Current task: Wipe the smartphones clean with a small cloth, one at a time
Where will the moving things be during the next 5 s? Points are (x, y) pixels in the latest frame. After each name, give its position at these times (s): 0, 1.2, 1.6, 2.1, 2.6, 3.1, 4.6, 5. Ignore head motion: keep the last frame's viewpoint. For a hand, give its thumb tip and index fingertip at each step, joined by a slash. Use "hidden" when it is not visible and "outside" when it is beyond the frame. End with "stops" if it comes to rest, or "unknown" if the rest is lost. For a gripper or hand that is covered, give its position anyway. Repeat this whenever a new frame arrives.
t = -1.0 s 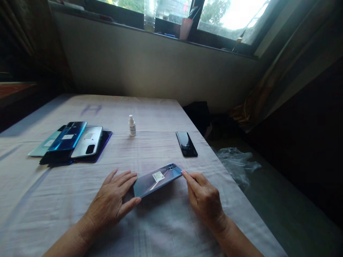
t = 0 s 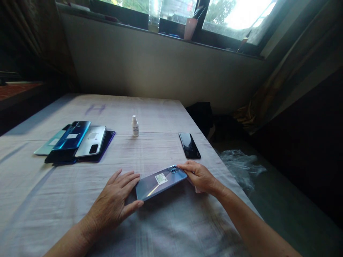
glossy blue-gray smartphone with white sticker: (161, 182) (163, 188) (163, 188) (163, 189) (165, 189) (164, 189) (163, 186) (163, 184)
small white cloth: (180, 168) hidden hidden (165, 173) (183, 163) (188, 170) (191, 173) (194, 169)
right hand: (182, 169)/(174, 168) (179, 173)/(172, 174) (169, 177)/(161, 174) (171, 179)/(164, 177) (186, 162)/(181, 163) (192, 169)/(185, 170) (194, 174)/(189, 176) (196, 169)/(192, 169)

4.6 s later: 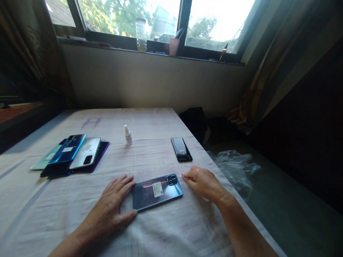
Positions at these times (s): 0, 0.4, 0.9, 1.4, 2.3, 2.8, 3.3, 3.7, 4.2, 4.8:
glossy blue-gray smartphone with white sticker: (157, 192) (157, 194) (158, 196) (156, 193) (151, 188) (149, 188) (150, 190) stops
small white cloth: (183, 176) (186, 172) (186, 174) (183, 172) (175, 172) (162, 176) (169, 174) (161, 179) (165, 192) (156, 186)
right hand: (186, 177)/(182, 180) (188, 172)/(185, 173) (188, 173)/(185, 174) (185, 172)/(182, 174) (177, 172)/(174, 175) (166, 180)/(162, 181) (170, 174)/(170, 179) (166, 181)/(160, 181) (173, 197)/(163, 193) (160, 190)/(154, 188)

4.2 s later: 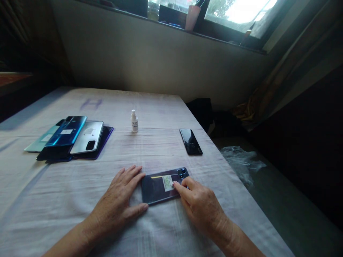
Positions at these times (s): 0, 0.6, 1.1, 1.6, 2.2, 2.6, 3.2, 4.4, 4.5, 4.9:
small white cloth: (174, 185) (164, 177) (161, 174) (145, 179) (143, 180) (146, 195) (155, 203) (190, 182) (189, 178) (186, 169)
left hand: (142, 202)/(145, 175) (142, 201)/(143, 177) (137, 195)/(140, 180) (127, 178)/(130, 168) (124, 174)/(124, 161) (124, 174)/(125, 161) (124, 174)/(125, 161) (144, 203)/(144, 176) stops
right hand: (183, 190)/(172, 185) (169, 182)/(162, 179) (165, 181)/(159, 176) (149, 183)/(144, 180) (147, 185)/(141, 182) (149, 198)/(143, 196) (161, 206)/(153, 204) (198, 186)/(187, 182) (197, 182)/(186, 178) (191, 172)/(183, 168)

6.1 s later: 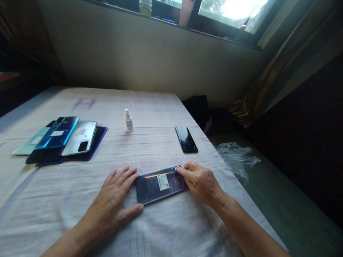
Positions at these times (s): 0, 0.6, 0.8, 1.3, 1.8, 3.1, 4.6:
small white cloth: (177, 169) (178, 168) (176, 175) (174, 167) (173, 176) (167, 173) (169, 169)
right hand: (185, 173)/(174, 170) (185, 173)/(176, 170) (184, 176)/(174, 174) (178, 170)/(170, 168) (179, 179)/(170, 177) (172, 177)/(165, 175) (175, 175)/(167, 170)

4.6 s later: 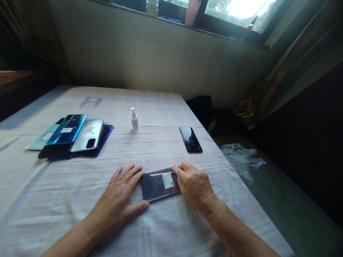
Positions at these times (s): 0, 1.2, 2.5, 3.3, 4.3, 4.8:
small white cloth: (174, 168) (185, 178) (185, 165) (188, 179) (185, 170) (184, 167)
right hand: (180, 174)/(171, 169) (195, 185)/(183, 178) (191, 172)/(182, 165) (195, 182)/(185, 180) (193, 177)/(183, 169) (192, 175)/(180, 168)

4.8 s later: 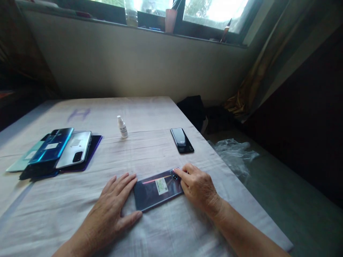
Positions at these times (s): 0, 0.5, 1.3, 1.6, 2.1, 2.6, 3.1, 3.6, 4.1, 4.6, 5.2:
small white cloth: (176, 170) (175, 168) (178, 168) (180, 173) (180, 181) (174, 183) (170, 176) (172, 170) (183, 179) (174, 188) (175, 192)
right hand: (185, 177)/(172, 171) (184, 175)/(173, 169) (187, 173)/(176, 168) (190, 179)/(178, 173) (190, 186)/(178, 184) (184, 187)/(172, 185) (178, 182)/(168, 178) (182, 174)/(171, 169) (193, 187)/(181, 179) (184, 192)/(173, 187) (184, 196)/(174, 191)

